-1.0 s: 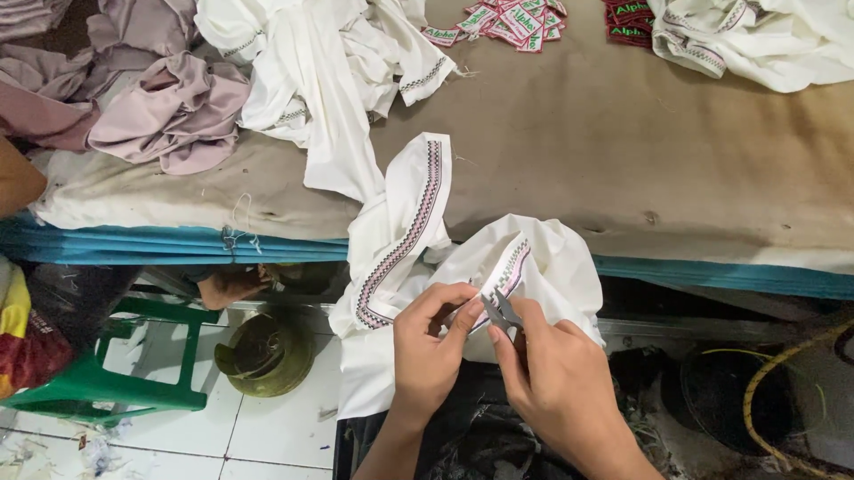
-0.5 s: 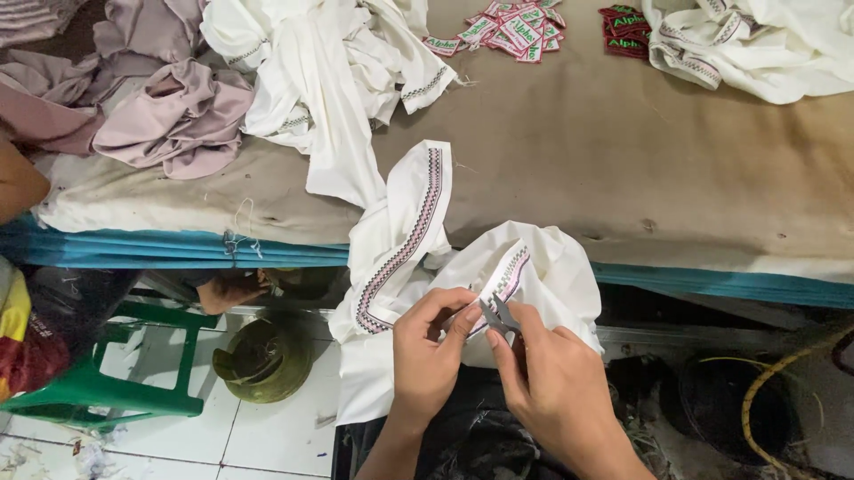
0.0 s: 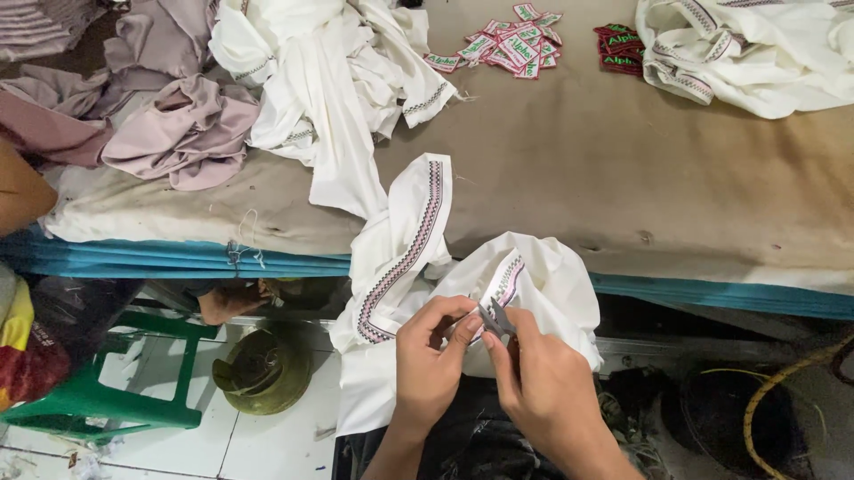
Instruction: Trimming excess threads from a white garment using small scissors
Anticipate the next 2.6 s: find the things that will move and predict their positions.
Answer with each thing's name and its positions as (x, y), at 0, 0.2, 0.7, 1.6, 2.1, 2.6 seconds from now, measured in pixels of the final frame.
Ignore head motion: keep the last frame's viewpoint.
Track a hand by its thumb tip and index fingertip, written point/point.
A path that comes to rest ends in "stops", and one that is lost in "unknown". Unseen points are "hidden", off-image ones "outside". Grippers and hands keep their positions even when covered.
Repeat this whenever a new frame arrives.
small metal thread snips: (498, 321) (509, 320) (528, 331) (534, 317) (532, 321) (527, 323)
left hand: (476, 315)/(479, 310) (475, 312)/(476, 307) (468, 316)/(471, 322) (408, 305)/(419, 284) (460, 330)/(472, 335) (451, 326)/(460, 337)
right hand: (489, 342)/(502, 324) (503, 333)/(514, 326) (495, 326)/(506, 297) (495, 331)/(522, 340) (492, 336)/(519, 344) (486, 333)/(511, 341)

